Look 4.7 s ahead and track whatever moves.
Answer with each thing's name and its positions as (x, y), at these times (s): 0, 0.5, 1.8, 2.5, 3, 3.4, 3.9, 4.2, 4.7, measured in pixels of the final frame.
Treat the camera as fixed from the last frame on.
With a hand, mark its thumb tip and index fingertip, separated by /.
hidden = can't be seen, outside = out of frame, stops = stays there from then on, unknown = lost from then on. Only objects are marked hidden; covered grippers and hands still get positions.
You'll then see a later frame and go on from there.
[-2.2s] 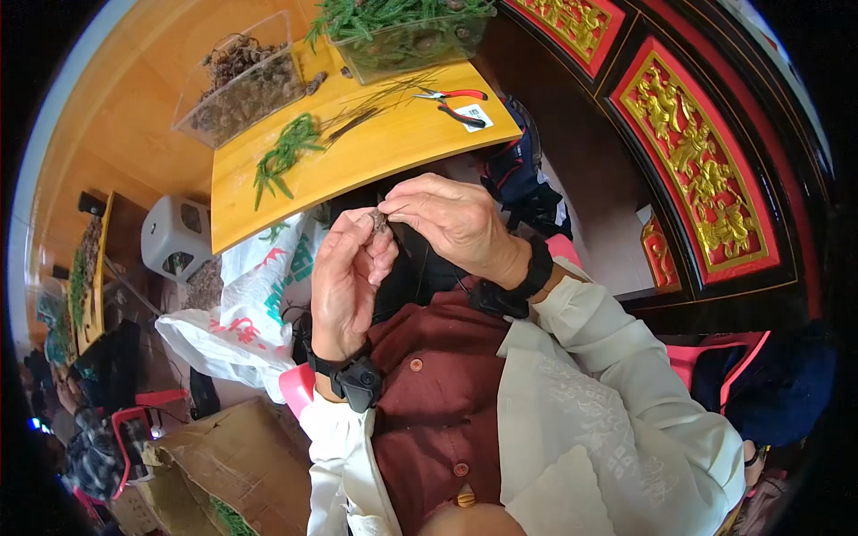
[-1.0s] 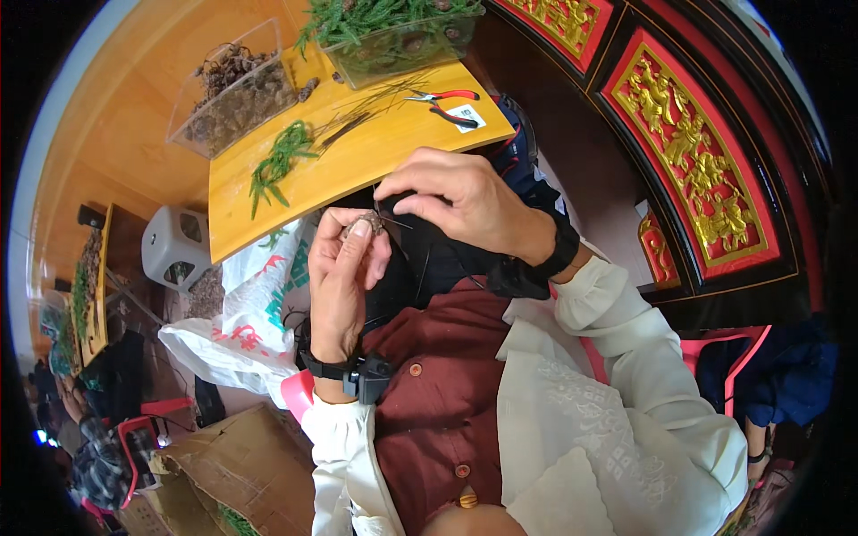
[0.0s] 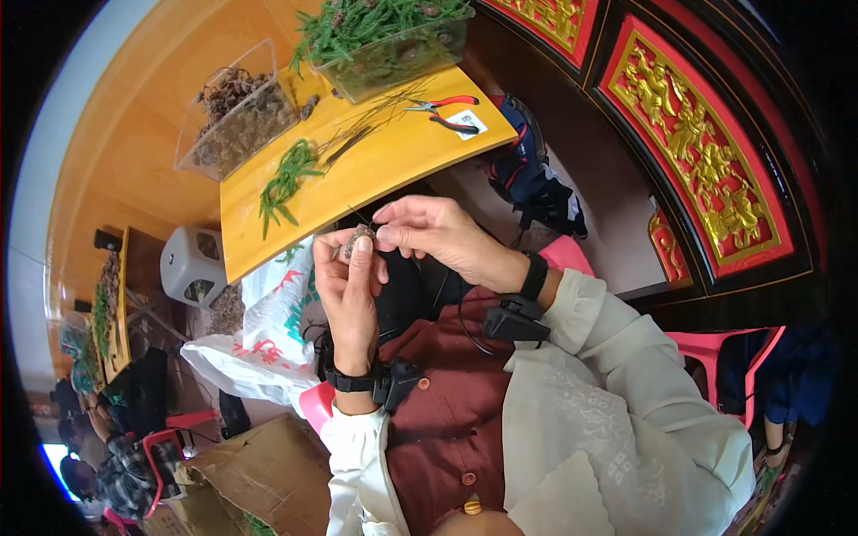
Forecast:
small brown pine cone with wire: (358, 243) (409, 221) (391, 263) (387, 263) (369, 255) (387, 250) (309, 294) (317, 302) (353, 305)
branched green conifer sprig: (279, 196) (279, 196) (224, 172) (204, 169) (306, 212) (321, 228) (289, 240) (298, 250) (323, 248)
curled green conifer sprig: (299, 159) (299, 159) (277, 196) stops
left hand: (362, 240)/(360, 236) (322, 202)/(300, 199) (238, 201)/(228, 178) (240, 197)/(216, 181) (247, 251)/(254, 229) (272, 251)/(281, 230) (259, 264)/(254, 238) (237, 272)/(248, 250) (230, 267)/(248, 247)
right hand: (384, 230)/(376, 224) (424, 201)/(412, 205) (400, 242)/(393, 249) (395, 240)/(388, 248) (381, 222)/(369, 229) (402, 227)/(398, 229) (315, 275)/(316, 277) (328, 297)/(327, 294) (355, 287)/(351, 282)

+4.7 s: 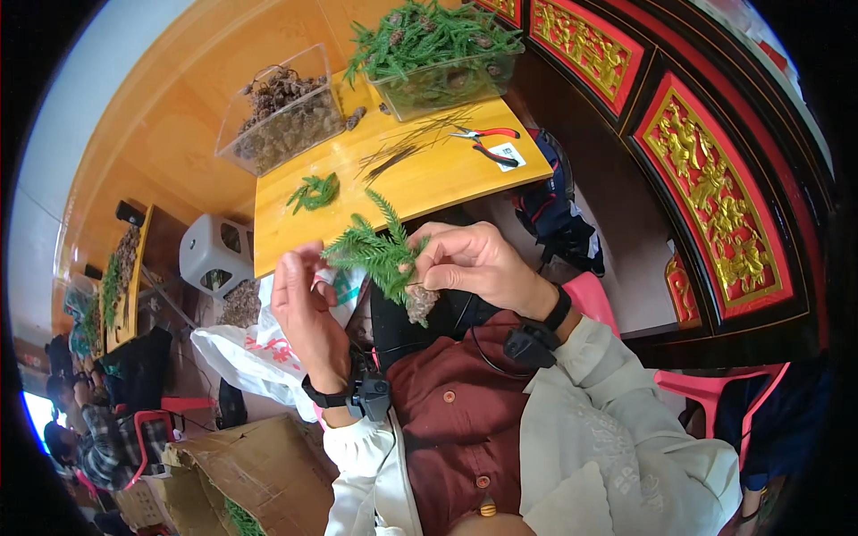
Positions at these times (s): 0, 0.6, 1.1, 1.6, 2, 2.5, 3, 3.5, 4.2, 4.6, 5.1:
small brown pine cone with wire: (420, 303) (436, 250) hidden hidden hidden hidden hidden hidden hidden hidden hidden
branched green conifer sprig: (379, 252) (359, 243) (427, 224) (430, 226) (436, 231) (442, 236) (343, 262) (322, 356) (437, 227) (424, 238) (422, 236)
left hand: (299, 254)/(316, 239) (325, 252)/(328, 243) (416, 247)/(409, 237) (402, 241)/(402, 231) (410, 241)/(417, 239) (416, 247)/(423, 244) (312, 278)/(321, 266) (326, 382)/(330, 366) (407, 260)/(406, 237) (410, 268)/(403, 243) (406, 257)/(400, 237)
right hand: (424, 287)/(419, 283) (451, 224)/(440, 231) (452, 248)/(462, 242) (449, 250)/(459, 244) (452, 249)/(462, 244) (451, 255)/(463, 249) (350, 310)/(338, 294) (360, 387)/(344, 388) (441, 283)/(451, 265) (436, 284)/(442, 272) (430, 280)/(439, 269)

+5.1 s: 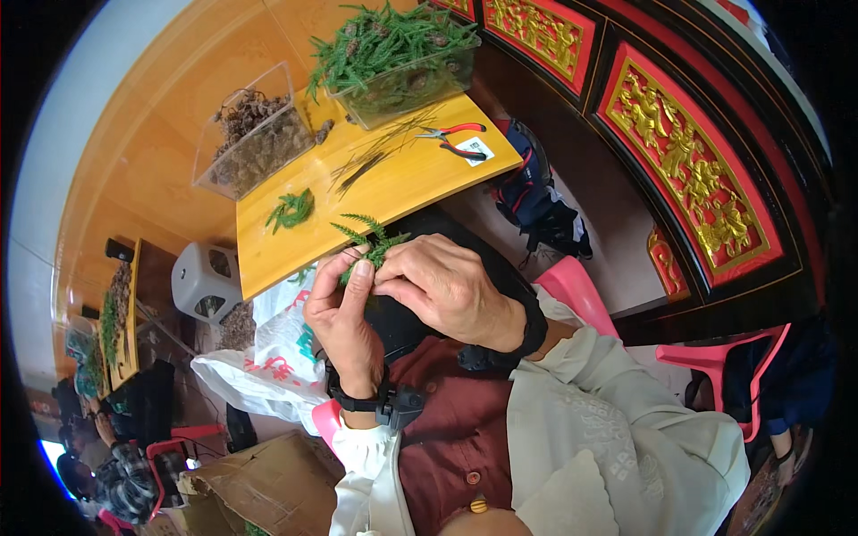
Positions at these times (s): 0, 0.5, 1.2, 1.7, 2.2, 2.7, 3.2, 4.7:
branched green conifer sprig: (374, 245) (388, 237) (382, 241) (388, 253) (422, 277) (439, 273) (389, 313) (444, 230)
left hand: (362, 267)/(355, 249) (372, 259)/(373, 240) (366, 262)/(363, 242) (396, 265)/(396, 250) (408, 266)/(410, 256) (429, 261)/(428, 245) (379, 303)/(380, 291) (428, 264)/(429, 246)
right hand: (387, 288)/(390, 276) (398, 279)/(410, 276) (388, 285)/(400, 276) (404, 251)/(403, 240) (411, 251)/(412, 247) (432, 238)/(437, 236) (380, 283)/(378, 280) (443, 292)/(443, 284)

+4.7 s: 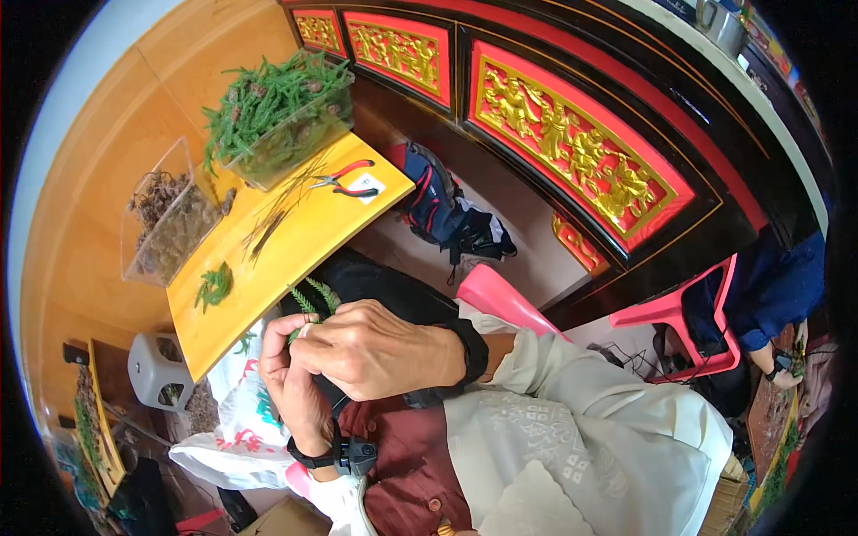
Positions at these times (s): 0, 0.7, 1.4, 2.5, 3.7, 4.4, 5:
branched green conifer sprig: (314, 306) (295, 321) (339, 357) (365, 385) (293, 379) (311, 396) (299, 397)
left hand: (310, 339)/(306, 322) (294, 348)/(291, 339) (300, 344)/(301, 337) (321, 355)/(331, 339) (279, 371)/(282, 364) (281, 379)/(290, 366) (277, 379)/(281, 374)
right hand: (325, 364)/(320, 359) (312, 376)/(302, 375) (314, 329)/(312, 324) (339, 355)/(328, 353) (358, 222)/(419, 122) (297, 366)/(272, 357) (288, 383)/(270, 377)

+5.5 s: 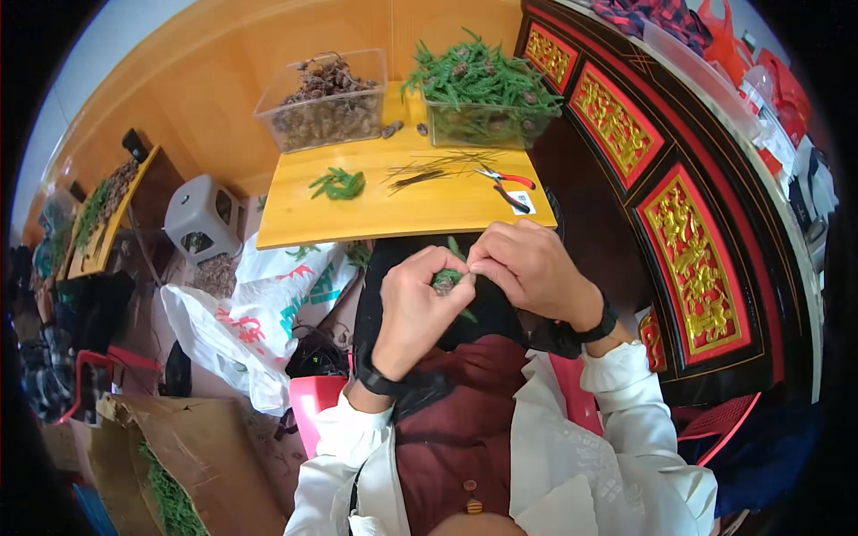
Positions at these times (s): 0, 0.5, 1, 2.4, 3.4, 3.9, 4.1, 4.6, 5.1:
small brown pine cone with wire: (444, 285) hidden hidden hidden hidden hidden hidden (391, 253) (393, 254)
branched green conifer sprig: (453, 279) (455, 272) (473, 264) (449, 289) (452, 284) (439, 266) (419, 249) (417, 239) (407, 223)
red and black needle-nose pliers: (507, 185) (494, 181) (488, 181) (441, 246) (436, 246) (430, 240) (431, 236) (439, 251) (435, 250)
left hand: (478, 287)/(472, 288) (452, 250)/(453, 253) (458, 241)/(466, 240) (421, 252)/(428, 261) (422, 250)/(429, 248) (414, 242)/(417, 243) (407, 234)/(407, 231) (413, 233)/(413, 232) (410, 233)/(403, 227)
right hand: (480, 271)/(482, 265) (500, 194)/(518, 176) (504, 192)/(512, 180) (476, 245)/(458, 231) (476, 238)/(456, 218) (474, 245)/(463, 231) (464, 253)/(461, 247) (477, 267)/(481, 249) (474, 261)/(478, 250)

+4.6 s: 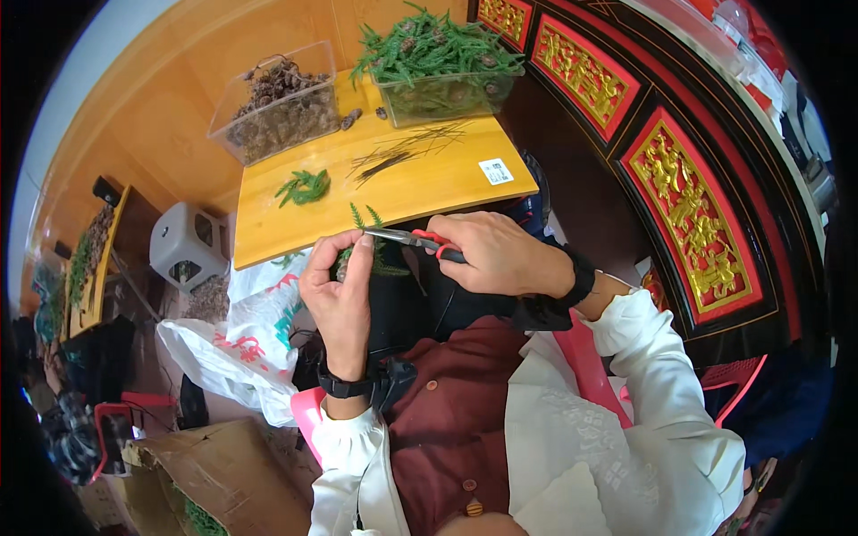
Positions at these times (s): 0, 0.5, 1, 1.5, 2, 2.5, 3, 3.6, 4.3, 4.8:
small brown pine cone with wire: (345, 269) (347, 270) (350, 267) (354, 263) (367, 263) (368, 259) (369, 254) hidden hidden hidden
branched green conifer sprig: (371, 248) (356, 232) (381, 256) (363, 228) (356, 213) (396, 259) (396, 237) (403, 255) (394, 257) (382, 261)
red and black needle-nose pliers: (418, 241) (413, 241) (419, 234) (417, 235) (419, 230) (429, 234) (426, 228) (432, 231) (424, 235) (415, 237)
left hand: (365, 243)/(366, 240) (361, 244)/(353, 238) (361, 239)/(361, 227) (366, 238)/(358, 224) (370, 244)/(363, 226) (375, 239)/(375, 223) (388, 238)/(382, 223) (373, 237)/(377, 225) (368, 239)/(371, 227) (357, 241)/(361, 228)
right hand: (445, 268)/(449, 246) (441, 261)/(445, 248) (439, 261)/(441, 245) (438, 262)/(437, 242) (437, 246)/(436, 233) (452, 260)/(452, 240) (448, 251)/(452, 247) (450, 250)/(452, 242) (445, 254)/(450, 246) (428, 263)/(431, 260)

